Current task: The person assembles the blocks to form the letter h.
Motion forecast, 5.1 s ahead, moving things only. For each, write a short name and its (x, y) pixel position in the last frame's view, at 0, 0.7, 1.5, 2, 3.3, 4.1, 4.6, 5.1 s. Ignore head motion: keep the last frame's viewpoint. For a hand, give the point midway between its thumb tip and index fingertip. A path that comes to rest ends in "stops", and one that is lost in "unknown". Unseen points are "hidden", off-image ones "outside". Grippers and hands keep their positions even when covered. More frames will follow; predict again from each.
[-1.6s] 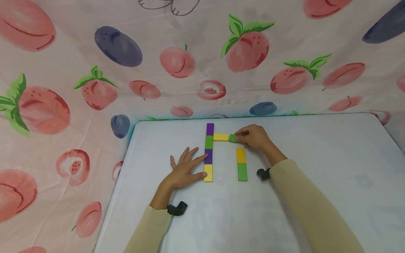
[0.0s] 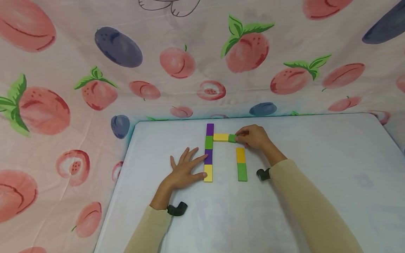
small orange square block: hidden hidden (249, 139) (250, 137) (242, 140) stops
right hand: (236, 137) (237, 137) (243, 131) (252, 133) (244, 138) stops

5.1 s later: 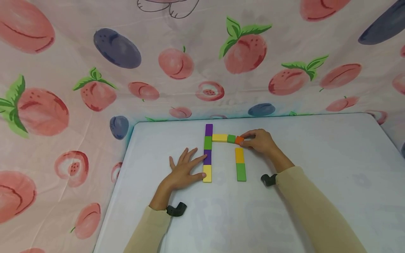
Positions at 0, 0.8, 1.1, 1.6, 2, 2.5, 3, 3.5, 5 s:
small red square block: hidden hidden hidden hidden hidden hidden hidden (258, 135) (249, 138)
right hand: (242, 140) (242, 140) (242, 140) (242, 140) (242, 140) (242, 140) (243, 136) (259, 129) (251, 136)

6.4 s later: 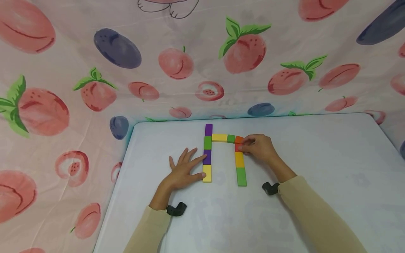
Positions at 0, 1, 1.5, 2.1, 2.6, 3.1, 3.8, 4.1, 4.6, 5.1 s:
right hand: (240, 146) (243, 143) (244, 139) (244, 140) (236, 136) (236, 137) (240, 138) (239, 138) (237, 137) (237, 161)

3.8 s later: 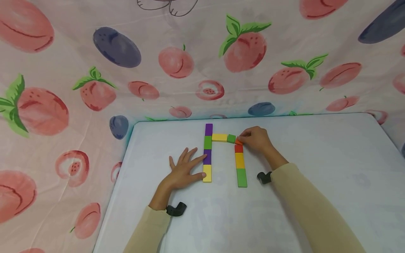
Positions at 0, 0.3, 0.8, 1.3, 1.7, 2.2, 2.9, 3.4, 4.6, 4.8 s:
right hand: (240, 138) (240, 138) (238, 137) (237, 161) (239, 164) (242, 164) stops

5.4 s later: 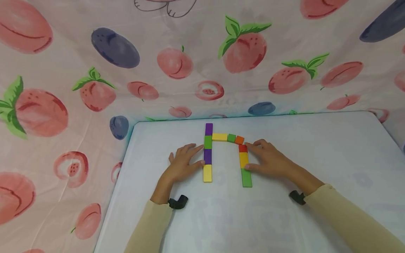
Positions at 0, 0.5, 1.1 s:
left hand: (205, 154) (211, 147) unknown

